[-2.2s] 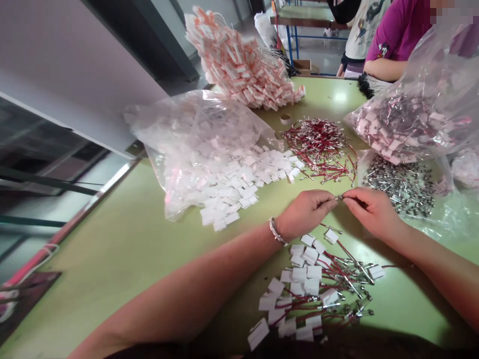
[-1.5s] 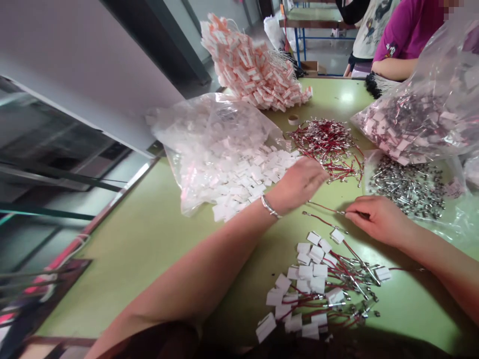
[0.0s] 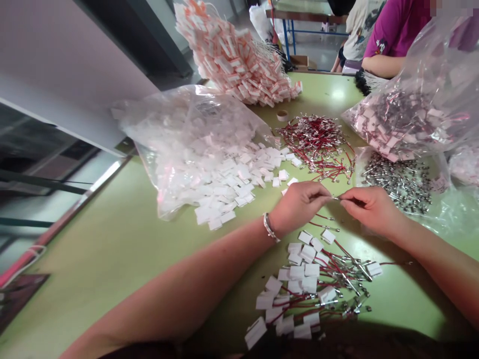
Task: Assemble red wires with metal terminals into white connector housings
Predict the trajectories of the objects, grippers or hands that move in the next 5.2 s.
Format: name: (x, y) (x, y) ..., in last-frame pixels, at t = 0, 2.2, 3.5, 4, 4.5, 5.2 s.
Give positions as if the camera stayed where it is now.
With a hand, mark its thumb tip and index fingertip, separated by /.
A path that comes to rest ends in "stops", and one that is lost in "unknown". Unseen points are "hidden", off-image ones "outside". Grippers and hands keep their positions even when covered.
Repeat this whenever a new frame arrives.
red wire with metal ends: (330, 197) (316, 222) stops
red wire with metal ends: hidden (329, 181) (337, 185) (331, 199) (318, 217) (318, 217)
small metal terminal: (337, 197) (331, 227) hidden hidden hidden hidden
small metal terminal: hidden (380, 163) (347, 185) (340, 199) (344, 218) (344, 218)
left hand: (330, 197)/(328, 203) (327, 184)/(333, 186) (340, 188)/(342, 196) (340, 190)/(336, 194) (324, 185)/(328, 189) (329, 179)/(328, 183)
right hand: (343, 204)/(340, 209) (383, 169)/(375, 161) (353, 190)/(345, 191) (347, 205)/(343, 213) (380, 174)/(379, 182) (369, 181)/(368, 183)

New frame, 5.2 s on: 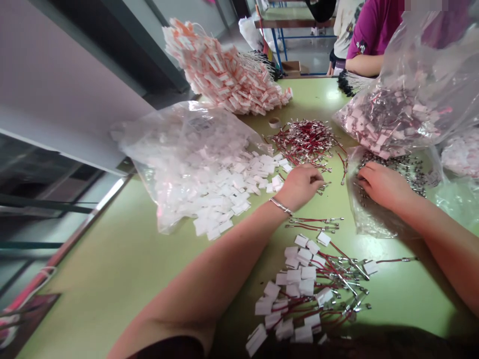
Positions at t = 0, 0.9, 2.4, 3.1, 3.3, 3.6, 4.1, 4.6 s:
red wire with metal ends: (320, 182) (307, 168) (309, 208) (314, 215) (314, 215) (314, 215) hidden hidden
red wire with metal ends: hidden hidden hidden (310, 181) (318, 193) (324, 184) (322, 184) (332, 183)
small metal terminal: hidden (345, 182) (329, 207) (335, 214) (335, 214) (335, 214) hidden hidden
left hand: (322, 181)/(321, 185) (310, 160)/(310, 161) (292, 177)/(291, 181) (297, 180)/(305, 185) (316, 192)/(322, 198) (327, 186)/(329, 188) (331, 178)/(333, 182) (333, 186)/(331, 198)
right hand: (362, 180)/(362, 182) (351, 187)/(346, 187) (336, 206)/(331, 207) (362, 174)/(357, 173) (363, 174)/(361, 176) (345, 192)/(340, 194) (336, 202)/(332, 206) (346, 188)/(341, 189)

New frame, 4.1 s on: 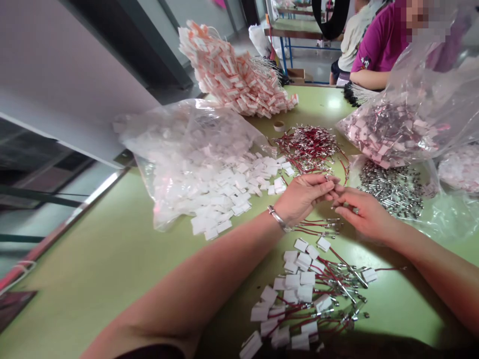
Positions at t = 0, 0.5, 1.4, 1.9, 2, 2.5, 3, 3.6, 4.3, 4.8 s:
red wire with metal ends: (329, 189) (338, 189) (332, 207) (311, 216) (311, 216) (311, 216) (311, 216) hidden hidden hidden
red wire with metal ends: hidden hidden hidden hidden hidden (313, 167) (331, 186) (334, 198) (313, 216) (313, 216)
small metal terminal: (335, 192) (344, 188) (340, 207) (329, 209) (329, 209) (329, 209) hidden hidden hidden hidden
small metal terminal: hidden hidden hidden hidden hidden hidden (347, 188) (342, 197) (329, 209) (329, 209)
left hand: (335, 183)/(336, 187) (337, 192)/(334, 203) (334, 210)/(328, 212) (319, 188)/(320, 188) (318, 186)/(319, 189) (311, 163)/(312, 164) (336, 189)/(336, 195) (335, 197)/(334, 204) (316, 187)/(315, 193) (321, 176)/(324, 179)
right hand: (338, 208)/(334, 211) (349, 194)/(344, 195) (345, 199)/(344, 206) (336, 204)/(327, 199) (343, 195)/(332, 186) (358, 193)/(363, 196) (351, 190)/(347, 192) (346, 201)/(344, 207) (367, 180)/(363, 180) (362, 180)/(361, 181)

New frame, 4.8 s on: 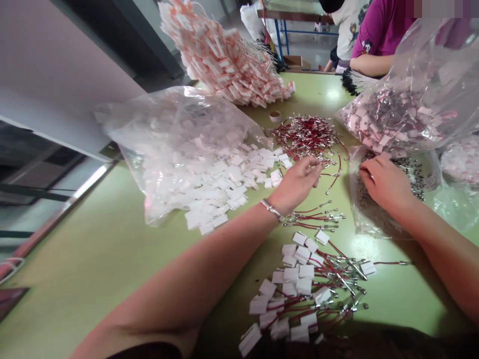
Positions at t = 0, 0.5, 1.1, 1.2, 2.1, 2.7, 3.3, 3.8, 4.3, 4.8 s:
red wire with metal ends: (320, 166) (333, 185) (334, 191) (335, 195) (316, 209) (316, 209) hidden hidden hidden hidden
red wire with metal ends: (338, 174) (338, 174) (338, 174) (338, 174) (338, 174) (331, 189) (331, 199) (325, 179) (333, 183) (329, 186)
small metal terminal: hidden (339, 182) (340, 189) (340, 196) hidden hidden hidden hidden hidden hidden
small metal terminal: hidden hidden hidden hidden hidden hidden hidden hidden (342, 183) (335, 199)
left hand: (319, 167)/(322, 172) (336, 188)/(330, 201) (331, 195)/(327, 202) (324, 202)/(326, 206) (318, 188)/(322, 188) (326, 183)/(327, 189) (330, 196)/(328, 201) (319, 169)/(325, 164) (336, 184)/(338, 189) (331, 181)/(331, 188)
right hand: (361, 172)/(360, 173) (343, 189)/(336, 190) (343, 192)/(343, 200) (342, 197)/(347, 207) (368, 176)/(363, 179) (369, 174)/(368, 179) (363, 194)/(358, 197) (363, 182)/(364, 184) (346, 185)/(345, 190) (337, 202)/(337, 209)

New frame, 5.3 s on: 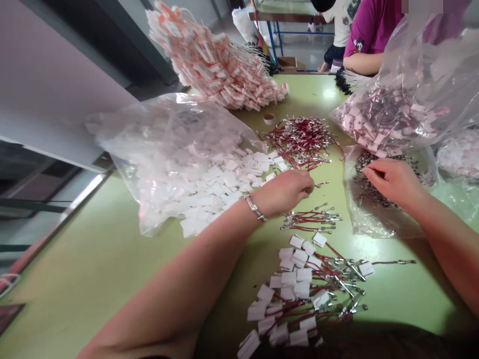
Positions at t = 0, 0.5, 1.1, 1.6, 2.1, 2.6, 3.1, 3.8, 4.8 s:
red wire with metal ends: (316, 185) (320, 184) (316, 182) (328, 183) (331, 182) (330, 190) (310, 211) (310, 211) hidden
small metal terminal: hidden hidden (352, 173) (337, 186) (338, 182) (336, 189) hidden hidden hidden
left hand: (307, 191)/(309, 197) (314, 180)/(316, 185) (314, 167)/(313, 153) (320, 179)/(333, 162) (329, 184)/(329, 193) (325, 192)/(327, 197) (322, 185)/(324, 181) (318, 179)/(324, 182) (329, 190)/(328, 200)
right hand: (366, 170)/(369, 181) (357, 179)/(359, 180) (353, 176)/(354, 180) (337, 192)/(337, 196) (343, 185)/(341, 188) (340, 193)/(340, 199) (350, 179)/(342, 181) (355, 188)/(357, 189) (341, 190)/(338, 193)

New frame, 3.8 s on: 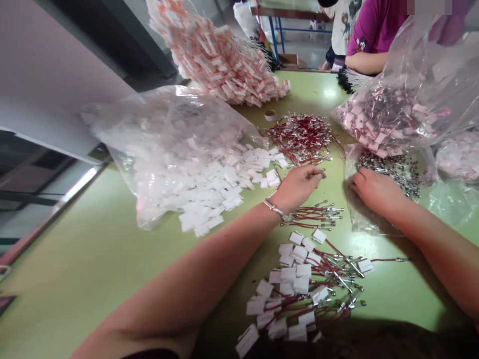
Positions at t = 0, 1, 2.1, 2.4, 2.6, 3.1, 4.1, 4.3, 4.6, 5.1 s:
red wire with metal ends: (318, 174) (329, 184) (308, 194) (285, 195) (284, 191) stops
white connector housing: hidden hidden hidden (278, 190) (271, 180) (277, 182) (290, 192) (293, 198) (291, 197) (301, 209)
small metal terminal: hidden (337, 183) (333, 187) (326, 183) hidden hidden hidden hidden hidden hidden
left hand: (319, 176)/(324, 179) (330, 187)/(329, 197) (306, 203)/(309, 192) (272, 182)/(285, 180) (268, 184)/(277, 182) (277, 183)/(283, 181) (285, 190)/(293, 189) (288, 195)/(296, 193) (286, 191)/(295, 193) (300, 210)/(304, 209)
right hand: (355, 186)/(357, 187) (342, 188)/(338, 191) (339, 190)/(336, 192) (330, 186)/(328, 192) (316, 201)/(315, 199) (313, 195)/(312, 199) (310, 204)/(313, 214) (309, 205)/(313, 213) (313, 198)/(314, 204) (311, 209)/(312, 213)

